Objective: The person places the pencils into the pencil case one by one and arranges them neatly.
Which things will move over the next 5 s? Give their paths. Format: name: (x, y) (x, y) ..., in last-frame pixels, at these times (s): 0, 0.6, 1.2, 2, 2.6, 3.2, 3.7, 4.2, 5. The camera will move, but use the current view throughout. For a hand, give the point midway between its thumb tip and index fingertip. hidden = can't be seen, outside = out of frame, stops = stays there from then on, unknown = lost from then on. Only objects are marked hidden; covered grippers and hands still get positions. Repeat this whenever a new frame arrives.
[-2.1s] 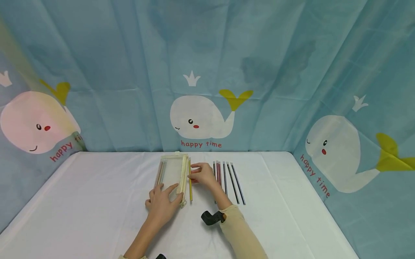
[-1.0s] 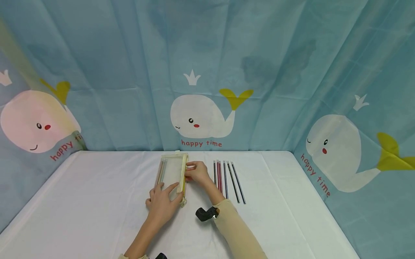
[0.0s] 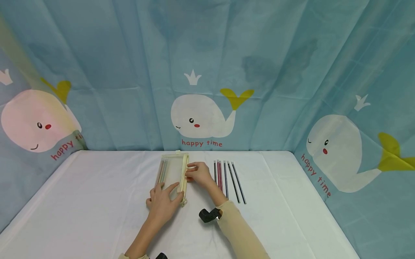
dark green pencil: (216, 181) (216, 181) (216, 181) (215, 182) (212, 181) (208, 182) stops
right hand: (181, 171) (195, 168) (206, 166) (209, 169) (205, 173) (201, 176) (202, 176) stops

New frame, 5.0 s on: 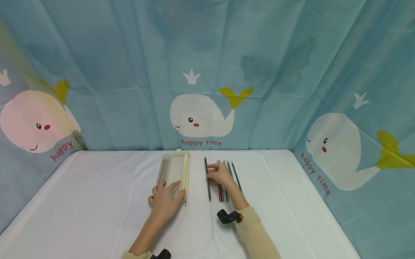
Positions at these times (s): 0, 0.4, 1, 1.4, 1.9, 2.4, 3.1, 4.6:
dark green pencil: (207, 178) (207, 178) (205, 176) (202, 178) (196, 180) (192, 180) (188, 180) (165, 178)
right hand: (202, 172) (202, 172) (200, 169) (196, 170) (190, 173) (186, 173) (182, 171) (197, 167)

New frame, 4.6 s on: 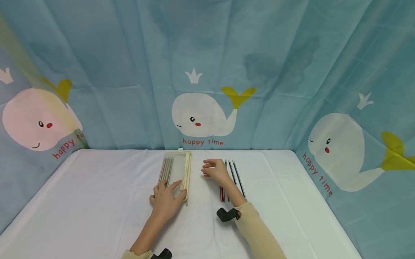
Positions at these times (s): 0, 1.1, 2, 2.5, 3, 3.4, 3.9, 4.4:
red pencil: (220, 189) (220, 181) (213, 182) (210, 182) (211, 182) (211, 180) stops
right hand: (198, 166) (214, 166) (206, 172) (204, 175) (205, 174) (206, 172) (204, 171) (204, 170)

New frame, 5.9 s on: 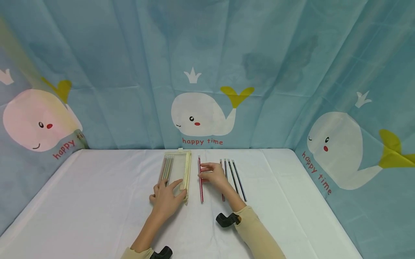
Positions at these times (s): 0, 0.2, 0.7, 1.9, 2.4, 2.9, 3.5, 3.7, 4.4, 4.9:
red pencil: (200, 180) (199, 180) (196, 178) (190, 179) (188, 180) (171, 177) stops
right hand: (195, 171) (193, 172) (190, 171) (183, 168) (181, 168) (182, 168) (190, 169) (194, 169) (207, 167) (214, 165)

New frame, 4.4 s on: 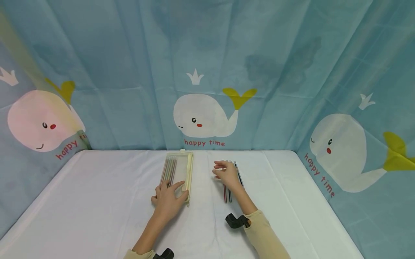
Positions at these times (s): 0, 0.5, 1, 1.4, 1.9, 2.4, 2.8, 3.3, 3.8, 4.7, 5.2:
red pencil: (225, 188) (225, 188) (224, 183) (223, 183) (218, 184) (217, 183) (217, 182) (216, 182) (214, 180) (209, 180) (203, 181)
right hand: (209, 168) (216, 167) (215, 169) (214, 171) (211, 175) (211, 176) (211, 175) (209, 175) (208, 173) (203, 172) (196, 173)

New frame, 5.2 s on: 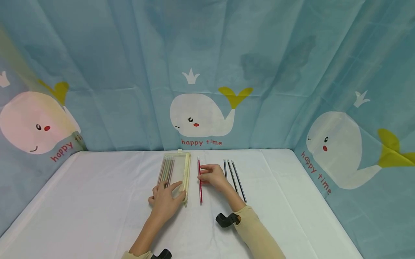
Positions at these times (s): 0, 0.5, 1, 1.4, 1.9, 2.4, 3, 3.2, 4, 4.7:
red pencil: (200, 181) (196, 179) (191, 180) (189, 180) (186, 181) (173, 178) stops
right hand: (194, 173) (190, 172) (184, 171) (182, 171) (180, 170) (181, 170) (192, 168) (199, 168) (216, 165) (219, 169)

